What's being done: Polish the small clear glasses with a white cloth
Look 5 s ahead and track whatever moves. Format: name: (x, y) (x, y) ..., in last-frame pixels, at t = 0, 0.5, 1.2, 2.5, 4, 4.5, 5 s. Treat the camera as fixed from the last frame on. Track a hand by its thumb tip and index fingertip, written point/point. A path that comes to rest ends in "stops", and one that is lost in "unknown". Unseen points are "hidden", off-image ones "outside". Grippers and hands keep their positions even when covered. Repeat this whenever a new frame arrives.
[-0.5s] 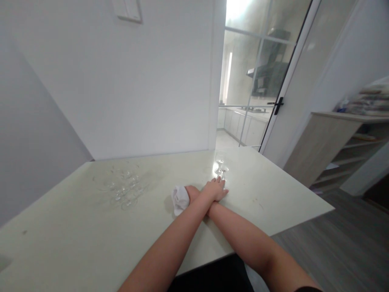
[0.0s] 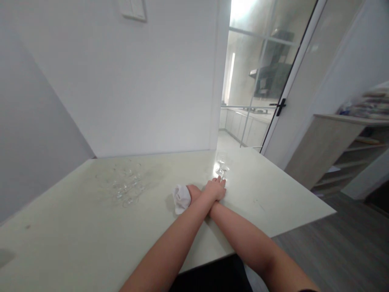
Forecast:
white cloth: hidden (183, 200) (191, 191) (188, 193) (189, 193) (179, 193) hidden
left hand: (225, 190)/(226, 182) (184, 186)/(184, 177) (131, 183)/(108, 181) (165, 183)/(167, 189) (165, 182)/(167, 189) (167, 184)/(165, 190) (159, 183)/(158, 186)

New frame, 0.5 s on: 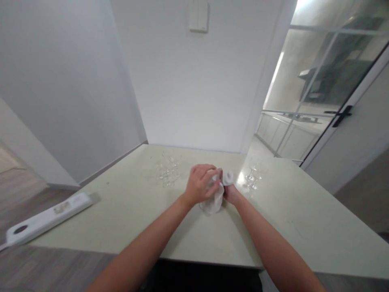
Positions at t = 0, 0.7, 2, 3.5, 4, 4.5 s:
white cloth: (214, 195) (221, 189) (219, 190) (219, 189) (211, 187) hidden
left hand: (218, 182)/(218, 173) (174, 168)/(159, 162) (201, 175)/(201, 180) (201, 174)/(201, 180) (201, 176)/(198, 182) (195, 174)/(193, 176)
right hand: (221, 170)/(212, 176) (235, 168)/(215, 173) (215, 175)/(213, 178) (208, 188)/(211, 187) (210, 189)/(206, 177) unknown

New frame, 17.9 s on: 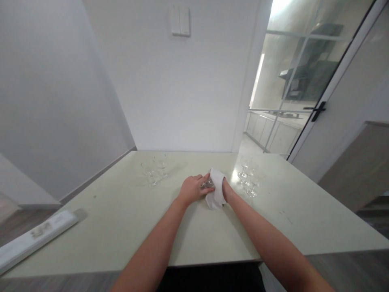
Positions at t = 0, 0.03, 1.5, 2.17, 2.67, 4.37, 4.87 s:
left hand: (212, 190)/(211, 175) (212, 190)/(210, 175) (202, 180)/(205, 176) (194, 170)/(195, 175) (197, 171)/(199, 177) stops
right hand: (210, 176)/(207, 177) (210, 176)/(207, 177) (215, 175)/(211, 182) (212, 180)/(210, 177) (214, 183)/(214, 182) (210, 181)/(207, 184) unknown

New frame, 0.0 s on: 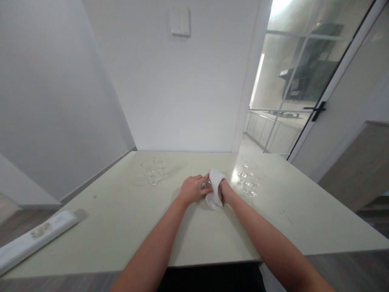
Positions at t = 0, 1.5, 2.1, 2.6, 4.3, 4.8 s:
white cloth: (215, 189) (216, 192) (214, 189) (216, 194) (217, 197) (217, 192)
left hand: (212, 190)/(210, 176) (202, 180)/(205, 176) (194, 170)/(195, 175) (197, 171)/(199, 177) stops
right hand: (210, 176)/(207, 177) (215, 175)/(211, 182) (212, 180)/(210, 177) (214, 183)/(214, 182) (210, 181)/(207, 184) unknown

